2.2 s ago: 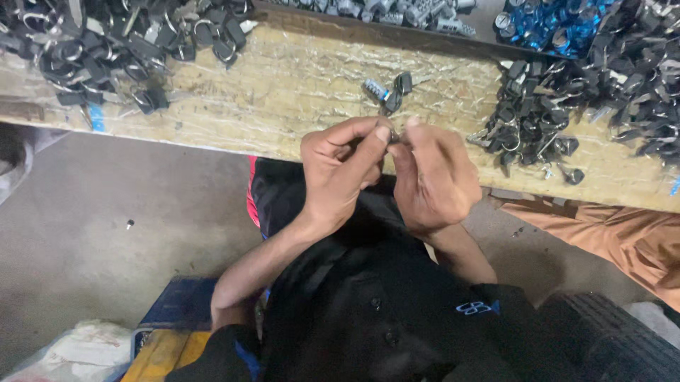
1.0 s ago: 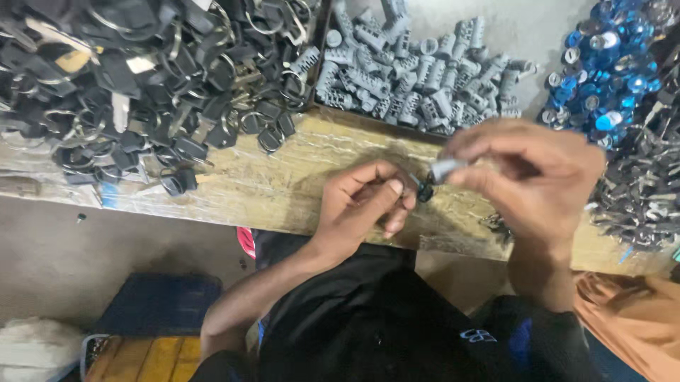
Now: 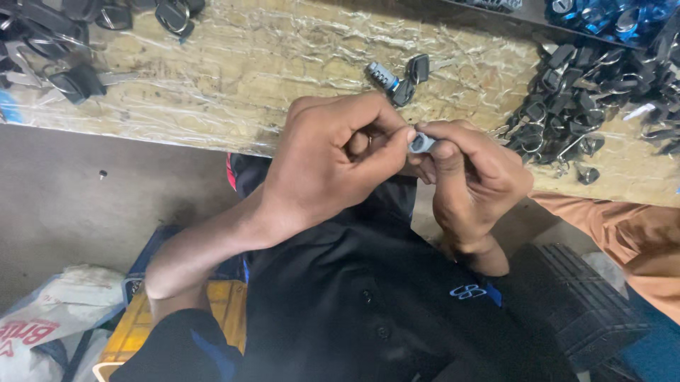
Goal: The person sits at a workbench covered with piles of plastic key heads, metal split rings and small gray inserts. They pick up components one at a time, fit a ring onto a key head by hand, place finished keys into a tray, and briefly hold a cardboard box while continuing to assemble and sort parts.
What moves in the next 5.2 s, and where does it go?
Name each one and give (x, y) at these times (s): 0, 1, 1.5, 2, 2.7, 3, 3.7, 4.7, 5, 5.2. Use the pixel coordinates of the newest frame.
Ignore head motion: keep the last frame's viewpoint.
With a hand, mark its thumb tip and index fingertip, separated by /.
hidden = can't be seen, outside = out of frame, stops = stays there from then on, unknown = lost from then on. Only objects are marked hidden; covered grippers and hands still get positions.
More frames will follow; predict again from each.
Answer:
black keys on ring with lock cylinder: (402, 83) (402, 83) (402, 83) (402, 83) (402, 83) (402, 83) (398, 86) (418, 128) (419, 102) (497, 14)
gray lock cylinder insert: (421, 142) (368, 114) (377, 118) (367, 96) (387, 181) (379, 188) (349, 142) (355, 141) (451, 92) (515, 60)
blue metal lock cap: hidden hidden hidden hidden (400, 166) (389, 175) (353, 139) (364, 140) (464, 79) (532, 37)
left hand: (410, 135)/(396, 143) (365, 116)/(364, 104) (372, 120)/(373, 107) (362, 95)/(366, 80) (387, 167)/(382, 164) (382, 178)/(375, 160) (332, 142)/(356, 138) (364, 121)/(369, 107) (394, 123)/(398, 114) (410, 126)/(406, 123)

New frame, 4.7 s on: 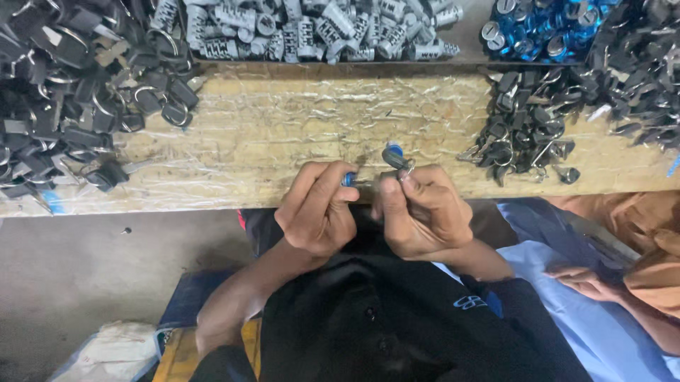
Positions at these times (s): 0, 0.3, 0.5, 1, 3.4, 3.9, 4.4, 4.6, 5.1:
black keys on ring with lock cylinder: (397, 159) (393, 139) (447, 55) hidden hidden hidden hidden hidden hidden
gray lock cylinder insert: (341, 181) (420, 125) (472, 88) hidden hidden hidden hidden hidden hidden
blue metal lock cap: (350, 179) (428, 113) (482, 67) hidden hidden hidden hidden hidden hidden
small brass lock wafer: hidden hidden hidden hidden (340, 134) (345, 139) (343, 136) (344, 137) (411, 172)
left hand: (347, 163)/(348, 151) (378, 156)/(380, 147) (392, 157)/(389, 155) (381, 138)/(379, 142) (353, 122)/(350, 125) (359, 125)/(353, 125) (356, 124)/(351, 126) (356, 122)/(352, 127) (399, 173)/(396, 164)
right hand: (390, 179)/(403, 174) (383, 138)/(397, 138) (497, 45)/(499, 41) outside unknown

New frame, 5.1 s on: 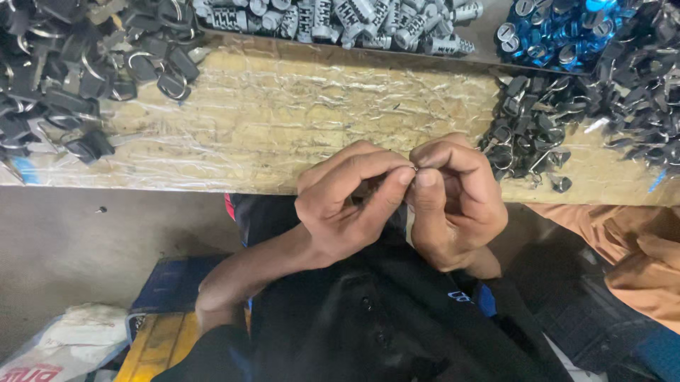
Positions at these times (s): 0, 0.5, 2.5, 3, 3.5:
small brass lock wafer: (413, 169) (404, 194) hidden hidden hidden
left hand: (402, 169)/(400, 159) (393, 193)/(390, 191) (354, 116)/(349, 114) (356, 118)/(353, 115) (341, 114)/(345, 118)
right hand: (428, 165)/(431, 154) (416, 187)/(422, 176) unknown

